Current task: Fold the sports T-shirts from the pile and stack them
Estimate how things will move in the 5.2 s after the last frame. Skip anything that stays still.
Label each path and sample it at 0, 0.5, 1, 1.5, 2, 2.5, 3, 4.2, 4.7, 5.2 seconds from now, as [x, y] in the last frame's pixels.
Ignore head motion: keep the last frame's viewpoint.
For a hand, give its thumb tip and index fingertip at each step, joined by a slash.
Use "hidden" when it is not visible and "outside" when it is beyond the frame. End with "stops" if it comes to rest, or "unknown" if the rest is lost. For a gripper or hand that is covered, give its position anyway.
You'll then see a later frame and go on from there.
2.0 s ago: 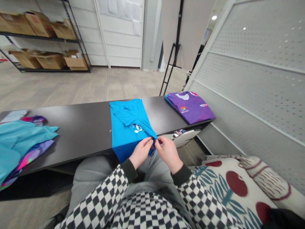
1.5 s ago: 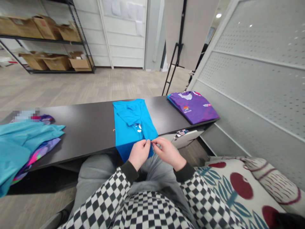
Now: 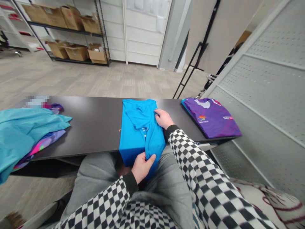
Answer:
left hand: [156, 154]/[157, 157] [141, 169]/[139, 172] [150, 155]/[148, 159] [148, 149]/[146, 163] [148, 152]/[148, 155] [153, 151]/[153, 154] [132, 110]/[128, 111] [146, 123]/[145, 113] [137, 109]/[135, 103] [127, 107]/[128, 102]
right hand: [156, 114]/[152, 111] [157, 114]/[154, 110] [157, 114]/[154, 111] [157, 114]/[154, 111] [157, 114]/[154, 111] [157, 114]/[154, 111] [160, 107]/[158, 105] [152, 102]/[149, 99] [147, 105]/[146, 101] [147, 107]/[147, 101]

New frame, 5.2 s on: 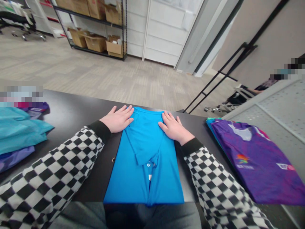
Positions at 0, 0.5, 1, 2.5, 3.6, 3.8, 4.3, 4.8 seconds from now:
left hand: [132, 118]/[135, 110] [130, 116]/[130, 113] [127, 120]/[125, 121] [129, 110]/[131, 111] [131, 107]/[130, 109] [132, 108]/[131, 108] [150, 136]/[153, 123] [146, 124]/[148, 114]
right hand: [158, 122]/[159, 113] [158, 122]/[160, 113] [169, 117]/[167, 114] [172, 119]/[169, 118] [170, 113]/[172, 118] [170, 113]/[172, 118] [168, 115]/[172, 120] [173, 114]/[172, 111]

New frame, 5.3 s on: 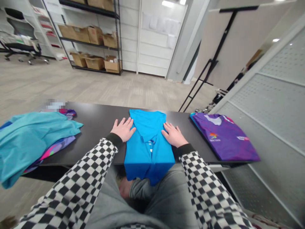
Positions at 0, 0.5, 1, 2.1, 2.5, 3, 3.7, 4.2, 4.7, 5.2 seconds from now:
bright blue sports T-shirt: [149, 144] [149, 144] [149, 144] [149, 146] [148, 145] [148, 148] [148, 163] [148, 160] [148, 158] [148, 157]
left hand: [135, 128]/[133, 120] [131, 125]/[128, 127] [127, 124]/[127, 128] [112, 178]/[117, 176] [132, 173]/[125, 165] [137, 188]/[136, 179] outside/[135, 219] [132, 216]/[135, 208] [136, 208]/[138, 196] [136, 214]/[135, 203]
right hand: [162, 131]/[162, 124] [167, 128]/[167, 129] [168, 128]/[168, 131] [191, 178]/[188, 174] [169, 175]/[170, 169] [154, 185]/[154, 175] [165, 210]/[157, 207] [161, 216]/[163, 205] [161, 224]/[158, 223] [155, 220]/[158, 213]

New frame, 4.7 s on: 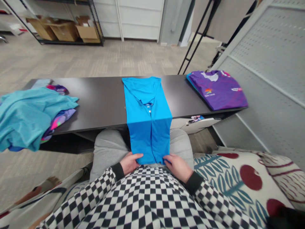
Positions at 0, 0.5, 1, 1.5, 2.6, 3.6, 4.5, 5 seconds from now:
bright blue sports T-shirt: [148, 121] [149, 120] [148, 120] [148, 120] [148, 120] [148, 119] [149, 106] [147, 105]
left hand: [144, 154]/[145, 148] [145, 158]/[143, 153] [144, 159]/[144, 154] [145, 159]/[144, 154] [142, 160]/[142, 155] [137, 153]/[141, 150] [133, 118]/[138, 118] [131, 77]/[135, 76]
right hand: [165, 161]/[162, 161] [160, 160]/[162, 156] [155, 157]/[153, 158] [156, 151]/[154, 152] [162, 156]/[162, 158] [171, 156]/[165, 151] [180, 117]/[169, 117] [153, 74]/[149, 76]

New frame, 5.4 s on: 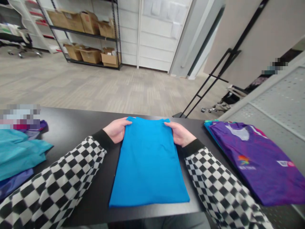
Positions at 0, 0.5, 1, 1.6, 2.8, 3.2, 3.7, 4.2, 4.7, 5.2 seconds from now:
bright blue sports T-shirt: [149, 160] [149, 158] [150, 159] [149, 158] [149, 157] [149, 160] [147, 187] hidden [141, 195] [143, 171]
left hand: [135, 123]/[139, 119] [132, 119]/[135, 114] [138, 124]/[140, 110] [146, 134]/[143, 121] [131, 206]/[140, 177] [113, 211]/[126, 186] outside/[112, 228] unknown
right hand: [163, 124]/[160, 123] [164, 122]/[164, 120] [160, 125]/[160, 115] [151, 134]/[154, 123] [162, 206]/[159, 172] [179, 205]/[170, 183] outside/[178, 216] unknown

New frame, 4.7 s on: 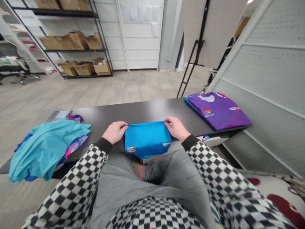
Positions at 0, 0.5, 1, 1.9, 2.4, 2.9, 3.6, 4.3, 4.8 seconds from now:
bright blue sports T-shirt: [148, 139] [148, 134] [147, 127] [131, 128] [134, 128] [144, 120] [144, 122] [146, 127] [162, 144]
left hand: [128, 126]/[129, 128] [130, 113]/[128, 115] [128, 104]/[127, 104] [125, 122]/[116, 123] [139, 126]/[139, 117] [151, 112]/[143, 108] [131, 143]/[131, 133] [127, 150]/[130, 149] unknown
right hand: [165, 123]/[164, 124] [160, 111]/[161, 112] [157, 103]/[158, 103] [172, 112]/[169, 110] [171, 115]/[167, 113] [173, 116]/[169, 115] [162, 126]/[157, 124] [167, 143]/[161, 141] [208, 151]/[199, 148]

